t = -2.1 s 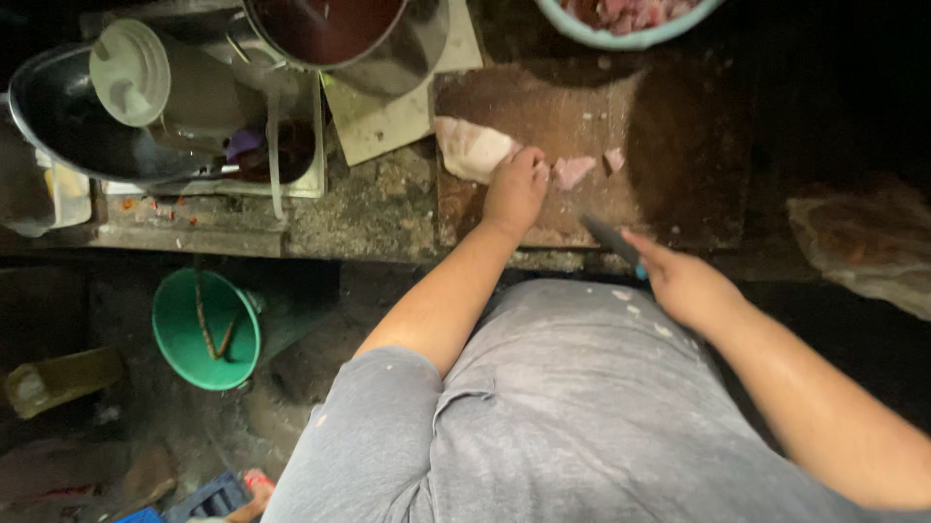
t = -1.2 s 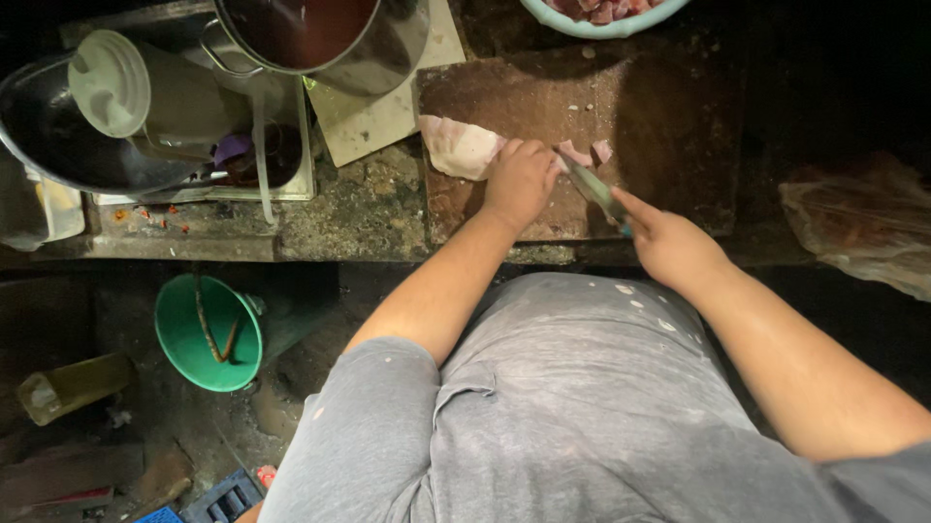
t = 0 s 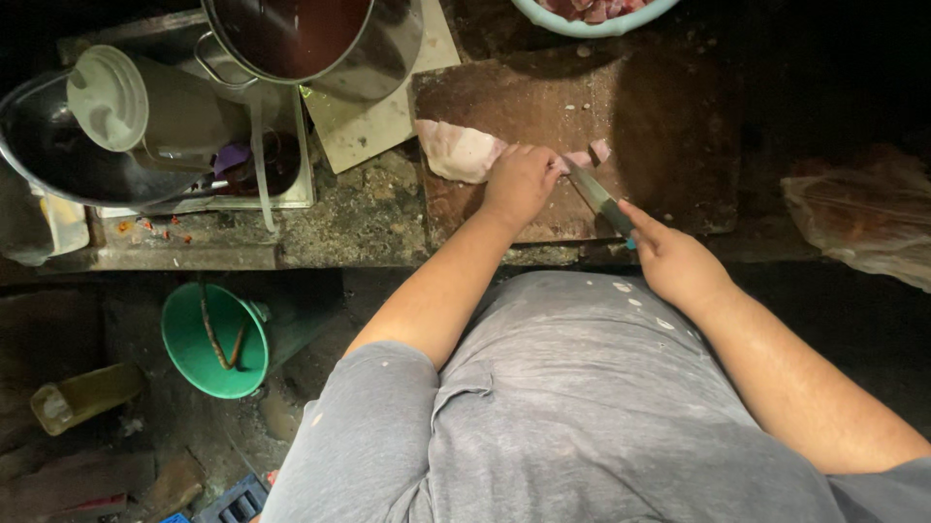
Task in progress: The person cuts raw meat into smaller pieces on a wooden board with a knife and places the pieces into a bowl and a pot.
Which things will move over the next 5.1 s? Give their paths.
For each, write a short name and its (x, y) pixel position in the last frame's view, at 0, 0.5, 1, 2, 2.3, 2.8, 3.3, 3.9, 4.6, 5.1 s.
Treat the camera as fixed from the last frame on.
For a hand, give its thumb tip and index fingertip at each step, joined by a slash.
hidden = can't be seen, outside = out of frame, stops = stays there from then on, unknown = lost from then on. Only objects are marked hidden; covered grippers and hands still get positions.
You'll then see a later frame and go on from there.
knife with blue handle: (602, 202) (617, 230) (616, 201) (638, 232) (662, 236) (668, 226) (666, 220) (658, 217) (645, 215) (637, 200)
handful of pork cubes: (573, 160) (572, 159) (579, 158) (569, 149) (599, 148) (576, 141) hidden hidden hidden hidden
left hand: (558, 170)/(553, 166) (541, 157)/(544, 133) (569, 173)/(564, 160) (538, 180)/(521, 131) (608, 163)/(606, 135) (587, 146)/(586, 132) outside outside outside (501, 170)/(470, 128)
right hand: (635, 238)/(622, 202) (647, 256)/(633, 222) (647, 239)/(636, 199) (672, 267)/(658, 230) (699, 274)/(684, 234) (720, 258)/(696, 224) (718, 253)/(696, 220) (705, 245)/(688, 213) (681, 234)/(675, 208) (671, 226)/(669, 201)

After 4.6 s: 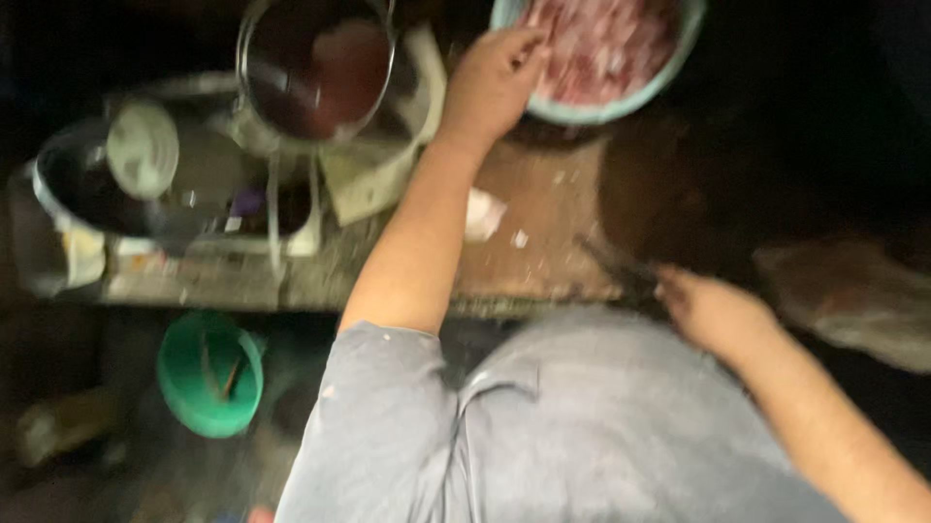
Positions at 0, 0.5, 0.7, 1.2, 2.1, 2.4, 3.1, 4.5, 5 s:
knife with blue handle: (626, 272) (618, 258) (636, 249) (641, 256) (643, 269) (642, 267) (639, 264) (638, 261) (637, 255)
oblong pork chunk with pale skin: (482, 215) (463, 221) (488, 227) (548, 232) (538, 220) stops
rounded pork chunk with white fat: hidden hidden hidden hidden (352, 35) (351, 30) (350, 15) (467, 180) (467, 180)
left hand: (539, 60)/(535, 36) (493, 224)/(466, 185) (517, 238)/(485, 197) (575, 262)/(565, 202) (377, 96)/(363, 80) (359, 43)/(349, 8) (363, 38)/(339, 12) (367, 80)/(344, 45) (358, 104)/(355, 87)
right hand: (658, 292)/(654, 267) (649, 284)/(648, 260) (662, 282)/(664, 258) (658, 288)/(663, 265) (662, 308)/(667, 284) (659, 308)/(666, 285) (658, 303)/(663, 280) stops

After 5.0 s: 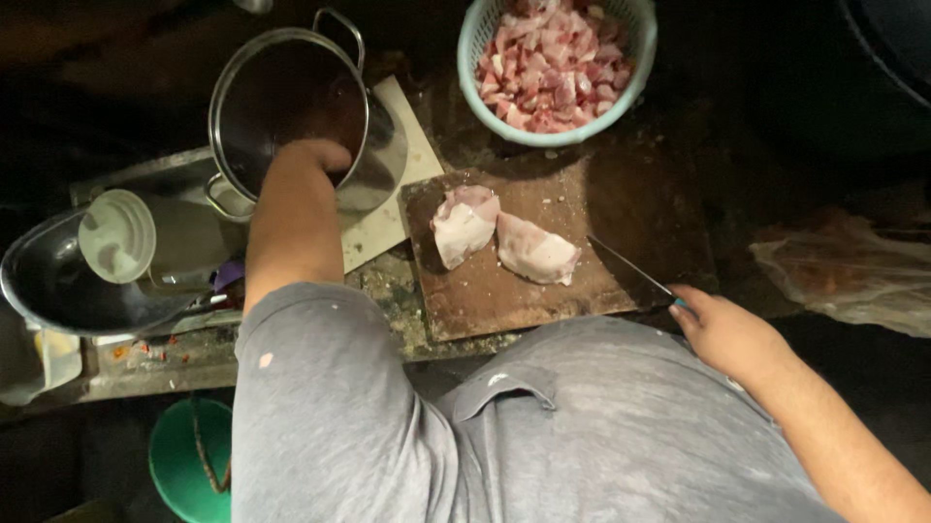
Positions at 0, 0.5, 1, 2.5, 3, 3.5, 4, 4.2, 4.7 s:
small pink pork scrap: hidden hidden (400, 149) (530, 217) stops
clump of pink pork trimmings: hidden hidden hidden hidden (338, 170) (554, 212) (546, 202) stops
left hand: (343, 169)/(338, 154) (356, 166)/(354, 159) (409, 163)/(408, 153) (372, 153)/(355, 151) (363, 148)/(370, 149) (549, 228)/(561, 222) (345, 118)/(325, 105) (343, 153)/(311, 122) (350, 200)/(341, 190)

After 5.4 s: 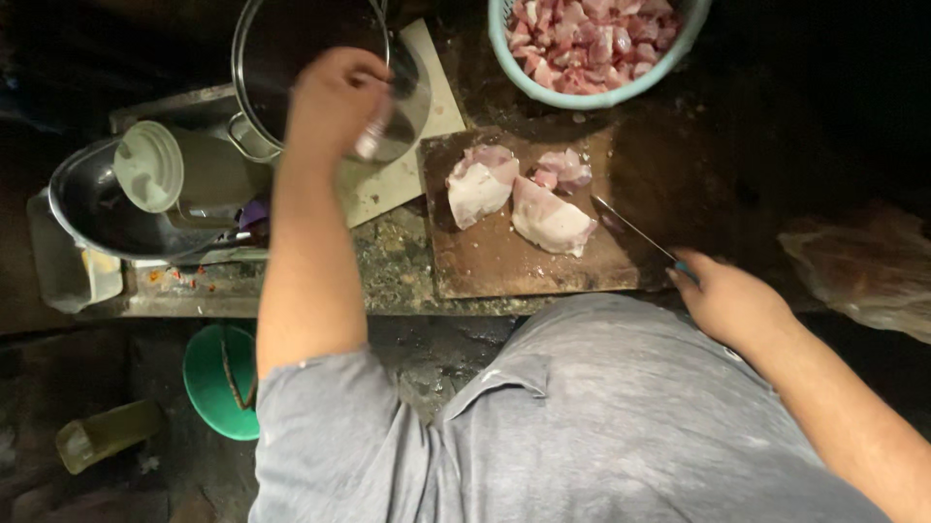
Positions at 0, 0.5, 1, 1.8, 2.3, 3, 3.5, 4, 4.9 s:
fatty pork strip: (371, 135) (597, 213) stops
left hand: (375, 91)/(380, 75) (603, 198)/(602, 179) (393, 86)/(366, 71) (408, 85)/(394, 87) (389, 108)/(388, 101) (461, 136)/(456, 123) (366, 119)/(352, 106) (386, 133)/(376, 128) (360, 137)/(353, 138)

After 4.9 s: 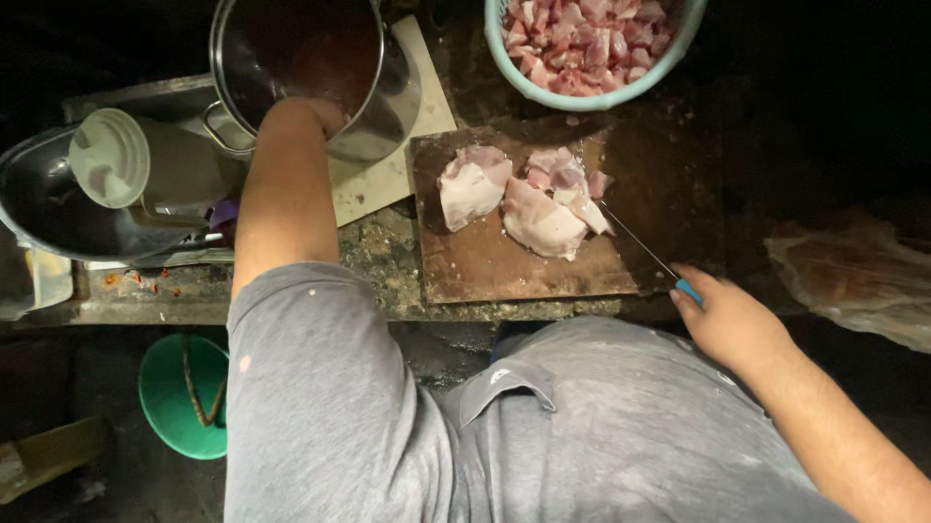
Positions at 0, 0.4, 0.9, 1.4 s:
left hand: (345, 137)/(338, 138) (355, 129)/(354, 134) (436, 137)/(438, 125) (535, 208)/(543, 191)

